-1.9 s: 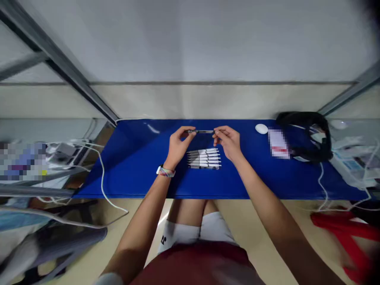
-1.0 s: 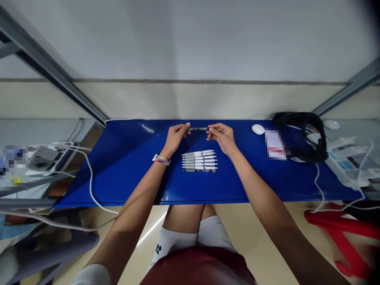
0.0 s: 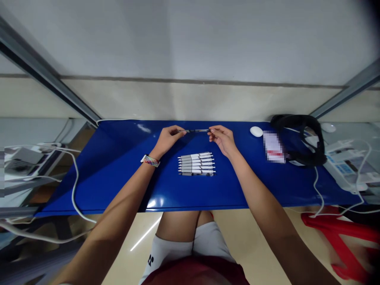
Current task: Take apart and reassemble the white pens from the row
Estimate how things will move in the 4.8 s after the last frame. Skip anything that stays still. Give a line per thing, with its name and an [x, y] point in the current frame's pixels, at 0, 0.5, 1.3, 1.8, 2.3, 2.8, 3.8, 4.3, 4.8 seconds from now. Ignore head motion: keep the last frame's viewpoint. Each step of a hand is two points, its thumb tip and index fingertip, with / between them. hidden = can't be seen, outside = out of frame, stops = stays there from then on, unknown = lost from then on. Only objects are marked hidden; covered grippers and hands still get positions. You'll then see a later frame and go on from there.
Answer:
left hand: [188, 131]/[186, 134] [181, 132]/[181, 132] [178, 129]/[180, 135] [178, 129]/[179, 136] [179, 130]/[178, 139] [185, 134]/[185, 139] [184, 134]/[185, 126] [186, 137]/[185, 138] [188, 141]/[184, 138]

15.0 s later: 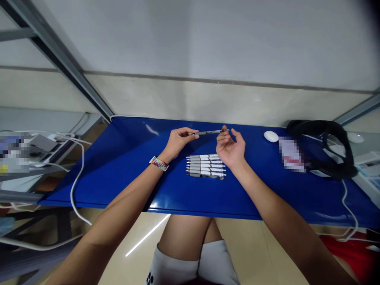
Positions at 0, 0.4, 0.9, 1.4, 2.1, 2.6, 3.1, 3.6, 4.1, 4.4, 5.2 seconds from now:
dark grey click pen: [210, 132] [208, 130] [208, 145] [206, 153] stops
dark grey click pen: [205, 177] [205, 177] [205, 177] [205, 177] [205, 177] [205, 177] [205, 177] [202, 183] [210, 149] [211, 131] [209, 136]
left hand: [200, 137]/[198, 132] [198, 135]/[196, 132] [199, 145]/[199, 146] [197, 154]/[197, 154] [196, 137]/[199, 139] [195, 140]/[203, 142] [191, 140]/[200, 145] [183, 138]/[191, 142] [207, 145]/[210, 149] [203, 135]/[203, 132] [198, 134]/[198, 137]
right hand: [230, 127]/[222, 128] [228, 127]/[221, 125] [217, 146]/[215, 143] [217, 151]/[215, 153] [222, 143]/[218, 141] [220, 148]/[216, 144] [220, 151]/[214, 148] [207, 186]/[201, 183] [216, 154]/[215, 155] [220, 130]/[219, 132] [219, 137]/[219, 134]

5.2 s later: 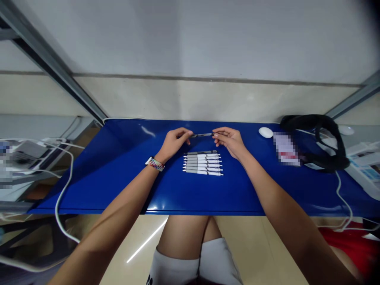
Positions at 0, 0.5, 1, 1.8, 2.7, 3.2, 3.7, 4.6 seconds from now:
left hand: [194, 133]/[194, 136] [191, 134]/[191, 138] [188, 132]/[188, 130] [184, 129]/[185, 133] [186, 131]/[185, 133] [191, 134]/[189, 137] [192, 137]/[190, 128] [194, 139]/[191, 136]
right hand: [214, 136]/[214, 132] [213, 135]/[214, 133] [219, 132]/[218, 130] [224, 128]/[223, 128] [223, 128]/[223, 128] [213, 134]/[213, 133] [213, 134]/[213, 133] [216, 131]/[213, 129]

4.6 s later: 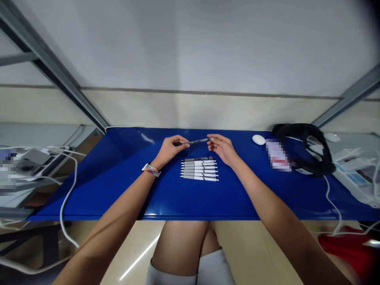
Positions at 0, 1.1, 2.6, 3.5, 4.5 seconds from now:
right hand: [211, 139]/[209, 137] [214, 136]/[208, 134] [216, 132]/[213, 133] [216, 133]/[215, 134] [217, 136]/[213, 131]

